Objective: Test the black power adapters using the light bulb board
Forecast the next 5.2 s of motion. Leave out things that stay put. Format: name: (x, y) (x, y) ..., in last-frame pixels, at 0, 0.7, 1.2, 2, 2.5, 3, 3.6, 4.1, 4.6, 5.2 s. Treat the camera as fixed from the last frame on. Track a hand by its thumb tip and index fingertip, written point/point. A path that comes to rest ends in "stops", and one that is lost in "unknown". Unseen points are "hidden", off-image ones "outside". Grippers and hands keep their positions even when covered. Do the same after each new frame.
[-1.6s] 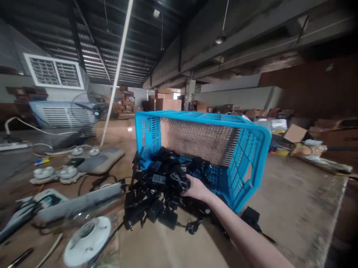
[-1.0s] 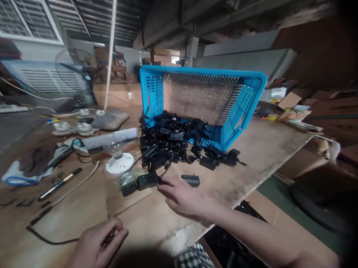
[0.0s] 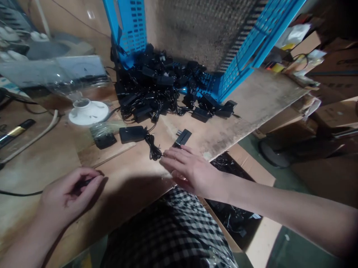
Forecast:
black power adapter: (182, 138) (185, 143) (182, 143) (182, 143) (182, 143) (181, 144) (180, 143) (177, 147) (159, 138) (112, 150)
black test lead cable: (22, 194) (22, 196) (31, 195) (18, 197) (17, 195) outside (9, 200) (6, 205) (1, 206) outside
left hand: (101, 180)/(97, 178) (105, 184)/(103, 183) (107, 182)/(106, 183) (105, 184)/(104, 186) (109, 184)/(109, 185) (98, 179)/(99, 181) (108, 182)/(110, 185) (111, 189)/(114, 190) (109, 191)/(111, 194) (104, 187)/(110, 185)
right hand: (173, 174)/(160, 160) (150, 181)/(149, 163) (218, 264)/(188, 262) (212, 220)/(197, 215) (225, 234)/(219, 236) (126, 165)/(130, 164) (108, 187)/(113, 187) (178, 148)/(191, 126) (156, 147)/(160, 129) (108, 158)/(92, 136)

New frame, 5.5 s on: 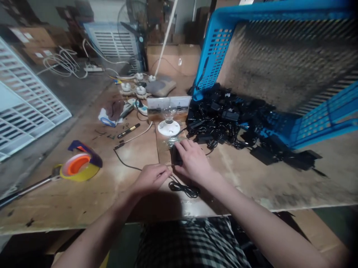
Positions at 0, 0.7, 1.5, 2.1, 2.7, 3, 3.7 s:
black power adapter: (176, 155) (175, 154) (186, 157) (229, 177) stops
black test lead cable: (126, 165) (128, 163) (130, 164) (135, 163) (134, 164) stops
right hand: (177, 162)/(175, 144) (178, 163)/(175, 145) (187, 166)/(188, 142) (202, 229)/(194, 221) (212, 230)/(207, 229) (210, 232)/(209, 232) (208, 233)/(206, 236)

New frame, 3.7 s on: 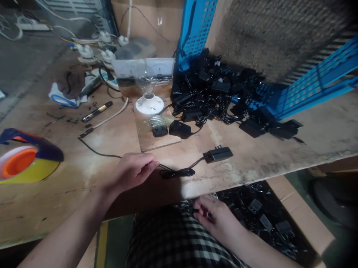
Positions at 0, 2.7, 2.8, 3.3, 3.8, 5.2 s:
black power adapter: (219, 155) (162, 138) (190, 136) (218, 148) stops
black power adapter: (180, 130) (180, 130) (180, 130) (193, 139) hidden (187, 146)
black test lead cable: (100, 153) (99, 155) (99, 155) (101, 155) (97, 157) (112, 162)
left hand: (156, 163)/(152, 170) (163, 168)/(150, 175) (161, 169)/(150, 176) (161, 168)/(158, 172) (160, 172)/(159, 174) unknown
right hand: (199, 211)/(197, 215) (169, 149)/(161, 124) (185, 145)/(182, 119) (207, 125)/(205, 125) (187, 167)/(185, 169) (199, 213)/(202, 214)

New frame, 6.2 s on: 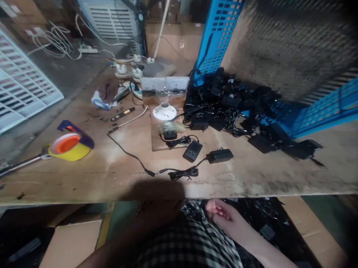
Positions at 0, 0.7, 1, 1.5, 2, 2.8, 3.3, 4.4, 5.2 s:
black power adapter: (220, 156) (220, 156) (220, 156) (220, 156) (220, 156) (220, 156) (220, 156) (224, 153) (195, 167)
black test lead cable: (129, 153) (129, 153) (129, 153) (129, 153) (129, 153) (129, 153) (122, 145) (123, 147) (124, 146)
left hand: (184, 206)/(185, 201) (189, 215)/(194, 217) (191, 213)/(194, 217) (206, 228)/(214, 226) (211, 230)/(213, 228) (211, 234)/(206, 241) (151, 181)/(160, 175) (166, 160)/(163, 166) (167, 173)/(171, 176)
right hand: (206, 215)/(208, 217) (211, 222)/(210, 219) (220, 230)/(218, 223) (216, 228)/(218, 231) (219, 235)/(221, 240) (221, 242)/(214, 234) (239, 189)/(230, 185) (171, 168)/(170, 170) (190, 175)/(194, 149)

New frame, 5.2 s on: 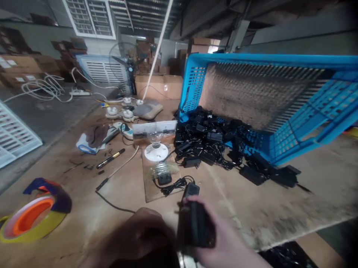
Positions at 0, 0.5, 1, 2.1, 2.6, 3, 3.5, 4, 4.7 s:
black power adapter: (199, 223) (166, 187) (165, 190) (227, 219) stops
black power adapter: (191, 192) (191, 192) (191, 192) (204, 173) (208, 177) (203, 181) (202, 182) (193, 176) (168, 182)
left hand: (168, 242)/(173, 244) (167, 219)/(163, 226) (164, 219)/(154, 231) (164, 224)/(161, 233) (161, 239)/(165, 239) (160, 210)/(159, 208) (164, 226)/(161, 229) (164, 220)/(158, 232) (162, 218)/(156, 225)
right hand: (195, 238)/(195, 199) (171, 197)/(162, 170) (168, 197)/(160, 171) (187, 196)/(182, 188) (191, 221)/(178, 219) (174, 212)/(172, 206) (177, 228)/(173, 231) (193, 177)/(190, 168) (167, 187)/(167, 180)

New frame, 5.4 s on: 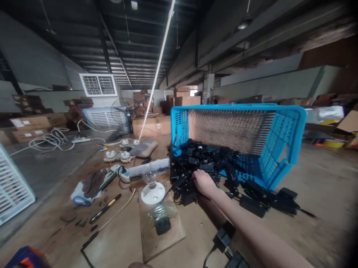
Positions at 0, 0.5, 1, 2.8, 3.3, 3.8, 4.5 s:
black power adapter: (197, 177) (203, 225) (204, 224) (180, 238) (211, 222) stops
black power adapter: hidden hidden hidden hidden (228, 177) (183, 207) (184, 214)
right hand: (192, 177)/(192, 176) outside outside (185, 248)/(175, 208) (221, 178)/(217, 176) (178, 251)/(171, 236) outside

